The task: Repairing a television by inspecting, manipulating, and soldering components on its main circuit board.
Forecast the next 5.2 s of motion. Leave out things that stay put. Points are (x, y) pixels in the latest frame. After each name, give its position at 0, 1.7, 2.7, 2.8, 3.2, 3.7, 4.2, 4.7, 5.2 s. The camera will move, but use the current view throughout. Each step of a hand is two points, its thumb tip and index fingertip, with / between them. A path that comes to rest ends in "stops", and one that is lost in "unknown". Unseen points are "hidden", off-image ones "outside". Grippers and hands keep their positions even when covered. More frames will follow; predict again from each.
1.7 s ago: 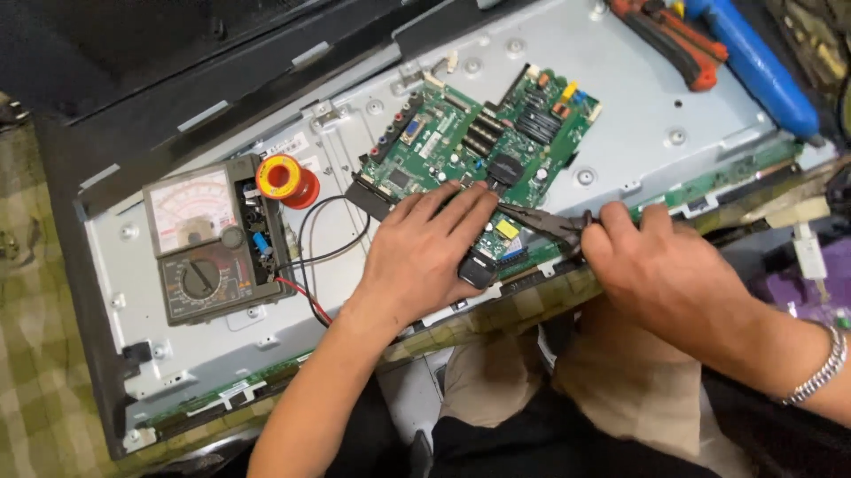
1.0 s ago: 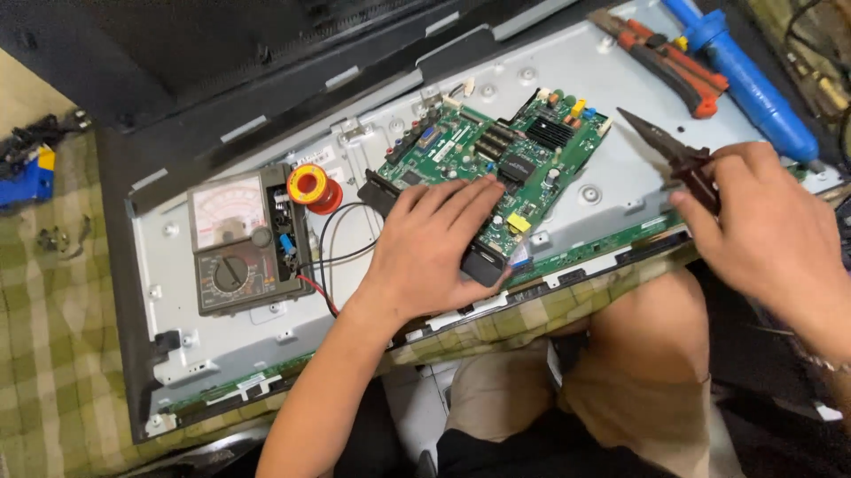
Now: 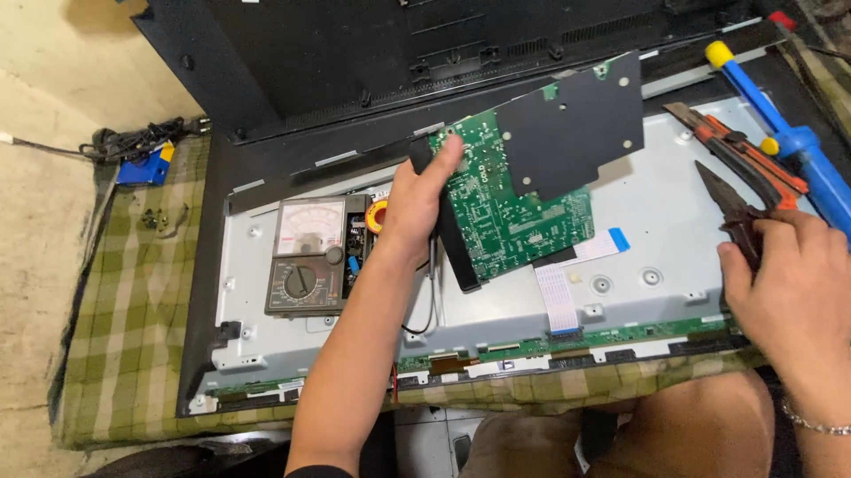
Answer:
dark needle-nose pliers: (739, 220) (728, 195) stops
orange-handled soldering iron: hidden hidden (835, 135) (706, 204) (598, 238) (587, 238) (581, 236) stops
left hand: (459, 143)/(449, 157) (467, 145)/(467, 150) (457, 142)/(457, 155) (459, 143)/(459, 154) (459, 143)/(454, 160) (461, 143)/(455, 158) (462, 145)/(456, 157) (464, 146)/(460, 154) (464, 149)/(453, 161)

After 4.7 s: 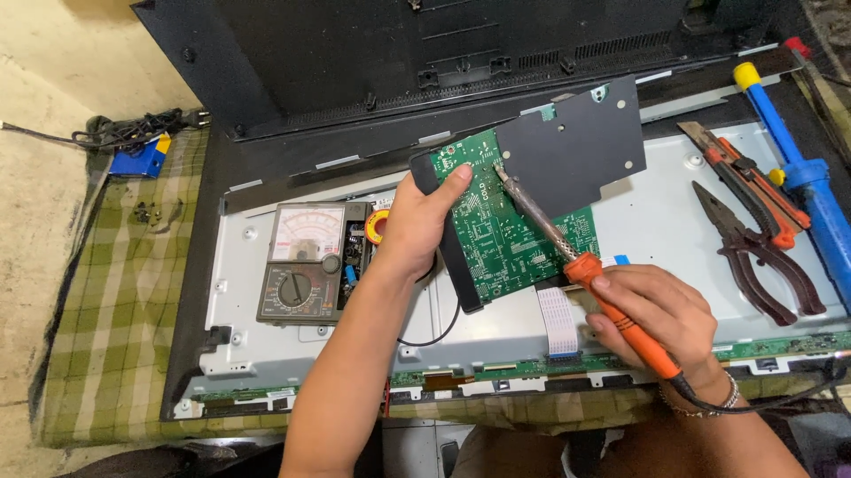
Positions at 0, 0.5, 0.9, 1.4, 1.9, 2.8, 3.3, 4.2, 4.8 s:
orange-handled soldering iron: (584, 270) (582, 271) (583, 274) (586, 277) (595, 278) (581, 270) (578, 268) (581, 270) (631, 269)
left hand: (468, 170)/(463, 175) (468, 172)/(456, 182) (469, 174)/(459, 182) (473, 176)/(462, 187) (473, 177)/(466, 181) (482, 193)/(478, 184) (482, 196)/(471, 186) (485, 197)/(475, 190) (486, 193)/(477, 205)
right hand: (592, 313)/(599, 284) (591, 314)/(598, 286) (594, 316)/(598, 287) (597, 318)/(601, 290) (602, 322)/(608, 289) (594, 313)/(600, 282) (591, 312)/(597, 280) (596, 314)/(602, 283) (641, 317)/(654, 285)

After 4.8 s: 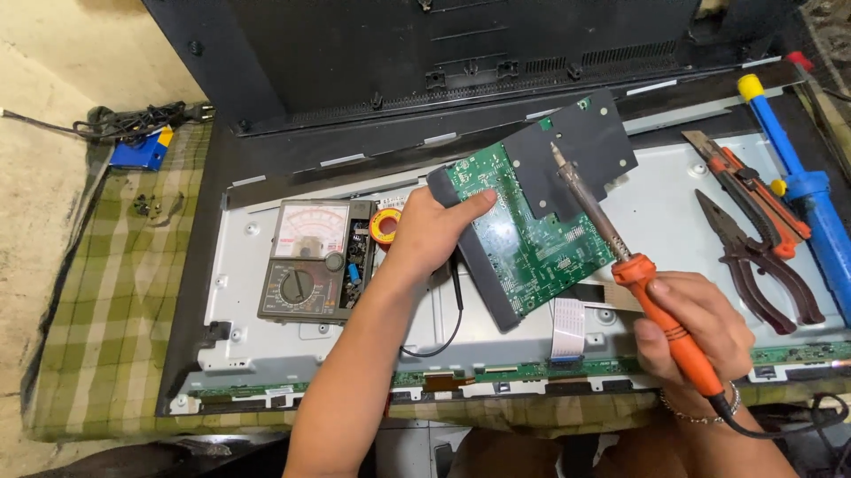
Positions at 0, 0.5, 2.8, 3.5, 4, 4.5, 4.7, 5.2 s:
green main circuit board: (533, 208) (532, 208) (592, 255) (560, 268) (563, 260) (568, 262) stops
dark needle-nose pliers: (743, 248) (743, 248) (743, 248) (665, 336) (628, 336) (743, 319) (680, 334) (632, 327)
orange-handled soldering iron: (636, 274) (687, 266) hidden hidden hidden hidden hidden hidden
small electronic component with bent leads: hidden hidden hidden hidden (551, 297) (673, 245) (600, 267) (563, 272)
left hand: (493, 195)/(483, 206) (498, 194)/(496, 187) (562, 264)/(561, 259) (556, 349)/(565, 230) (560, 337)/(563, 234) (559, 334)/(565, 234) (566, 305)/(573, 232) (558, 272)/(562, 264)
right hand: (644, 322)/(658, 290) (692, 323)/(711, 285) (848, 122)/outside (670, 368)/(707, 347) (644, 362)/(671, 362) (720, 353)/(758, 342) (677, 374)/(711, 367) (632, 361)/(634, 357)

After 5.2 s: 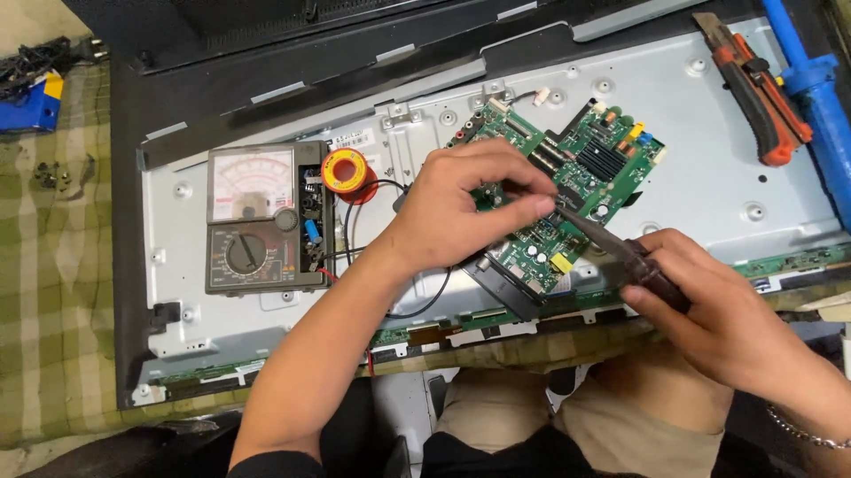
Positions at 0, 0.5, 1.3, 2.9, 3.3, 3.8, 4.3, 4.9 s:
dark needle-nose pliers: (630, 258) (742, 261) (694, 241) (523, 116) (516, 117) stops
orange-handled soldering iron: hidden hidden outside hidden (822, 160) (763, 158) (746, 158) (753, 161)
small electronic component with bent leads: (552, 203) (644, 136) (596, 109) (562, 4) (554, 16) stops
left hand: (549, 205)/(552, 194) (540, 151)/(533, 128) (669, 231)/(629, 174) (540, 153)/(515, 166) (520, 140)/(498, 154) stops
right hand: (628, 293)/(630, 289) (678, 285)/(647, 271) (690, 261)/(621, 248) unknown

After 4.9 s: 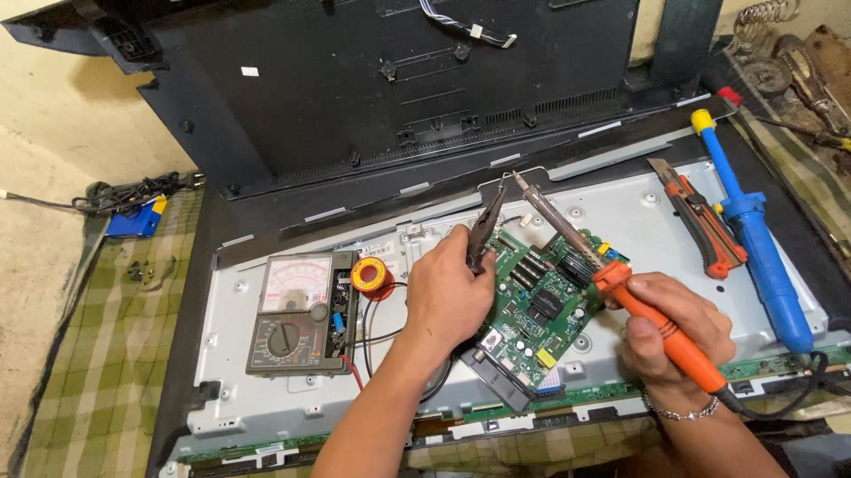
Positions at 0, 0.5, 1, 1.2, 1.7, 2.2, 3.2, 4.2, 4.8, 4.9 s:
dark needle-nose pliers: (477, 242) (478, 242) (478, 241) (476, 240) (514, 268) (538, 282) (616, 221) stops
orange-handled soldering iron: (613, 279) (613, 280) (607, 271) (620, 268) outside outside outside outside stops
small electronic component with bent leads: (505, 177) (505, 178) (504, 178) (500, 176) (541, 197) (595, 192) (700, 182) stops
left hand: (490, 254)/(473, 264) (491, 254)/(472, 266) (489, 253)/(472, 265) (488, 252)/(474, 262) (542, 280)/(520, 264) (587, 270)/(559, 244) (655, 219)/(586, 228) (652, 221)/(583, 225) stops
right hand: (640, 319)/(641, 286) (639, 321)/(640, 288) (628, 309)/(625, 279) (634, 298)/(635, 269) outside outside (832, 370)/(828, 339) (820, 369)/(815, 336) stops

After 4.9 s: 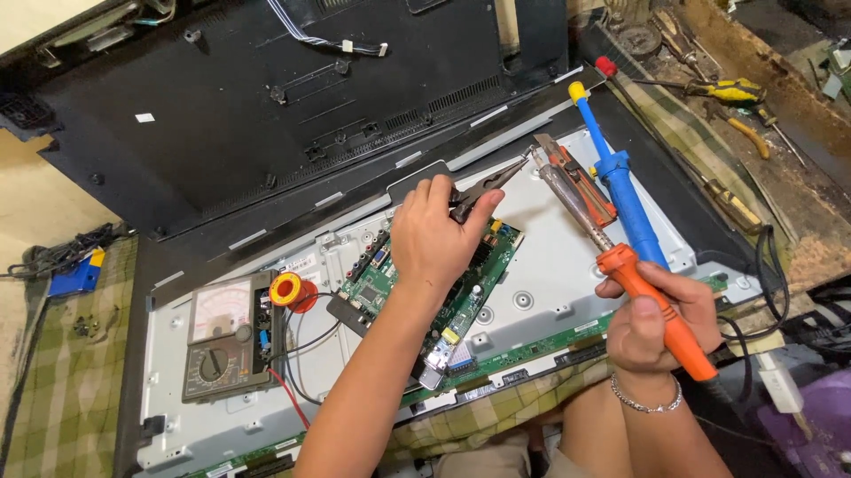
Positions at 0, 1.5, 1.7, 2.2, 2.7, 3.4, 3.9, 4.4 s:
dark needle-nose pliers: (469, 199) (468, 200) (455, 200) (453, 208) (463, 200) (458, 200) (452, 204) (452, 204)
orange-handled soldering iron: (618, 262) (587, 248) (599, 278) (598, 326) (822, 149) (644, 282) (628, 284) (619, 283)
small electronic component with bent leads: (529, 153) (526, 154) (508, 143) (497, 146) (505, 135) (517, 153) stops
left hand: (495, 197)/(450, 204) (501, 202)/(452, 207) (484, 196)/(447, 211) (464, 208)/(447, 231) (466, 207)/(459, 232) (476, 203)/(448, 214) (472, 204)/(444, 212) (477, 205)/(441, 209)
right hand: (646, 298)/(649, 269) (599, 279)/(610, 256) (585, 314)/(608, 289) (588, 361)/(608, 337) (823, 168)/(849, 147) (682, 331)/(677, 296) (661, 331)/(660, 299) (649, 331)/(653, 302)

